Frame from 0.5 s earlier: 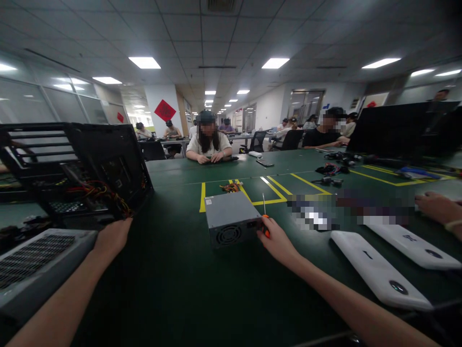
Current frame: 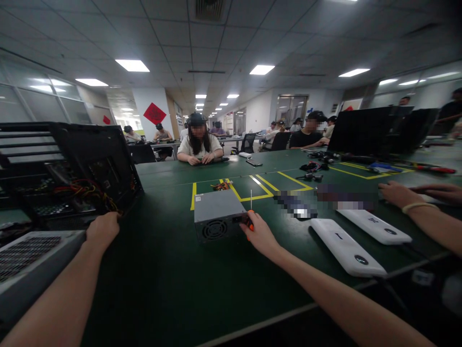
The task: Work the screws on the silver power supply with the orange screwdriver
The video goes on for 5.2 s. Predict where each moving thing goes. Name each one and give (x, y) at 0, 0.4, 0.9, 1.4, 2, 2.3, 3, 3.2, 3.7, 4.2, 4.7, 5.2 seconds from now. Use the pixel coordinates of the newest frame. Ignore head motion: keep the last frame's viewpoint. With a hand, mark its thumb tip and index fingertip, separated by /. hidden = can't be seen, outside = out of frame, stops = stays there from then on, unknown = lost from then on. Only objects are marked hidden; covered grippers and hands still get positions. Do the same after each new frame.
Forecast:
orange and black screwdriver: (251, 219) (251, 221) (244, 214) (257, 206) (256, 228) (283, 226) (271, 226) (262, 245) (253, 252) (251, 255) stops
small screw: hidden hidden hidden hidden hidden hidden hidden (232, 215) (218, 212) (221, 214) (225, 216) (230, 222)
right hand: (244, 225)/(242, 219) (244, 226)/(242, 219) (240, 221)/(237, 213) (256, 212)/(256, 200) (255, 233)/(253, 218) (288, 241)/(283, 223) (269, 240)/(266, 229) (261, 253)/(259, 239) (254, 260)/(252, 247) (251, 263)/(247, 248) (251, 262)/(248, 248) (251, 258)/(249, 250)

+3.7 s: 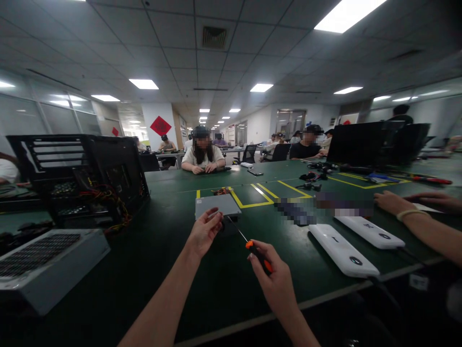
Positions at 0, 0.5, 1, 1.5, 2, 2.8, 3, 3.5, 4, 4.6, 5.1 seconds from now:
small screw: (222, 214) (225, 216) (228, 217) (232, 224) (232, 224) hidden hidden hidden hidden (233, 222) (228, 224)
left hand: (221, 217)/(218, 210) (223, 219)/(222, 209) (224, 220)/(223, 211) (230, 226)/(232, 222) (232, 232)/(235, 228) (234, 229)/(236, 228) (235, 229)/(237, 229) (233, 229)/(235, 225) (228, 222)/(235, 224) (230, 227)/(232, 223) (224, 222)/(227, 218)
right hand: (254, 256)/(252, 245) (252, 258)/(249, 245) (252, 258)/(249, 246) (252, 256)/(250, 249) (250, 257)/(248, 246) (249, 260)/(242, 243) (251, 261)/(243, 246) (253, 259)/(247, 247) (254, 259)/(247, 248) (262, 257)/(258, 248) (259, 258)/(254, 250)

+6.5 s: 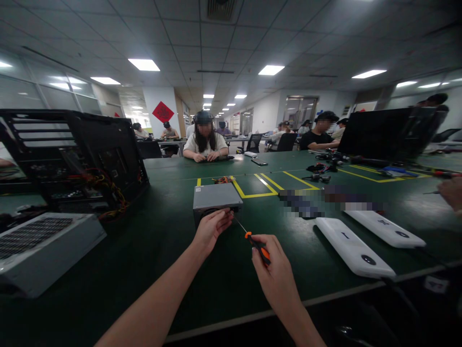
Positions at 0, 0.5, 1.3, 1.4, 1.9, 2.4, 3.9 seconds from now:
orange and black screwdriver: (254, 242) (251, 242) (247, 244) (247, 243) (243, 224) (228, 233) (230, 235)
silver power supply: (217, 202) (217, 202) (217, 202) (217, 202) (217, 202) (216, 201) (207, 203)
left hand: (225, 213)/(229, 210) (226, 214)/(229, 211) (234, 220)/(237, 220) (234, 221)/(236, 219) (226, 217)/(229, 215) (217, 212)/(218, 204) (208, 212)/(208, 209)
right hand: (258, 248)/(252, 241) (255, 249)/(248, 240) (251, 253)/(241, 236) (250, 250)/(241, 236) (251, 238)/(242, 228) (223, 252)/(220, 249) (234, 263)/(225, 248)

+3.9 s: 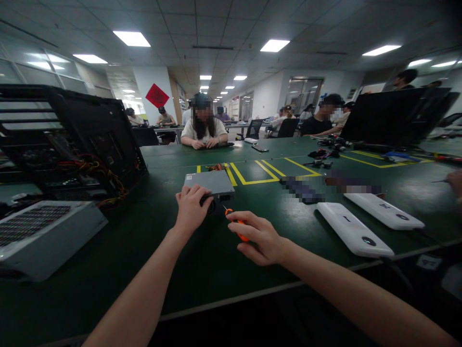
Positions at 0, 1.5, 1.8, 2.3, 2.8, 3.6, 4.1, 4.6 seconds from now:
orange and black screwdriver: (234, 220) (227, 230) (227, 230) (226, 231) (228, 230) (228, 230) (230, 229) (225, 224)
left hand: (209, 198)/(210, 195) (219, 204)/(222, 197) (217, 205)/(222, 190) (217, 203)/(222, 192) (216, 202)/(222, 192) (216, 203)/(222, 192) (213, 201)/(219, 189) (211, 199)/(213, 194)
right hand: (239, 247)/(229, 232) (227, 262)/(224, 239) (227, 262)/(218, 239) (225, 263)/(222, 237) (225, 266)/(226, 235) (226, 258)/(226, 234) (224, 248)/(227, 236) (223, 247)/(222, 242)

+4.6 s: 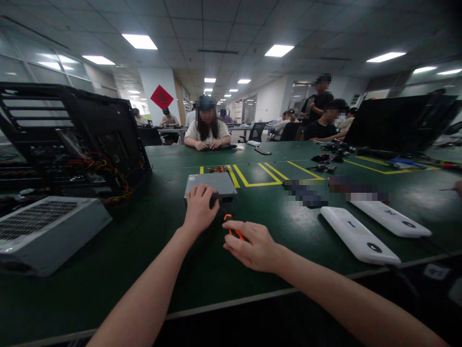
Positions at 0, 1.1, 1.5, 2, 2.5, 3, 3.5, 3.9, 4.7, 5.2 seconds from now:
orange and black screwdriver: (230, 225) (229, 229) (230, 230) (234, 226) (242, 221) (237, 231) (232, 234) (231, 235) stops
right hand: (228, 247)/(227, 242) (227, 259)/(226, 237) (228, 258)/(226, 236) (235, 247)/(231, 237) (246, 233)/(244, 225) (229, 243)/(236, 233) (232, 228)/(227, 230) stops

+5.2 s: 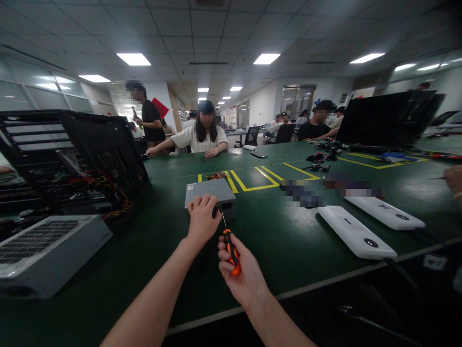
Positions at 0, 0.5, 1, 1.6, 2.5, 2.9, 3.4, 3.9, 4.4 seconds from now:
right hand: (230, 236)/(224, 238) (230, 237)/(221, 238) (229, 236)/(221, 237) (228, 236)/(223, 239) (228, 237)/(221, 239) (227, 237)/(221, 239) (228, 237)/(221, 239) (228, 236)/(221, 237) (229, 239)/(232, 228)

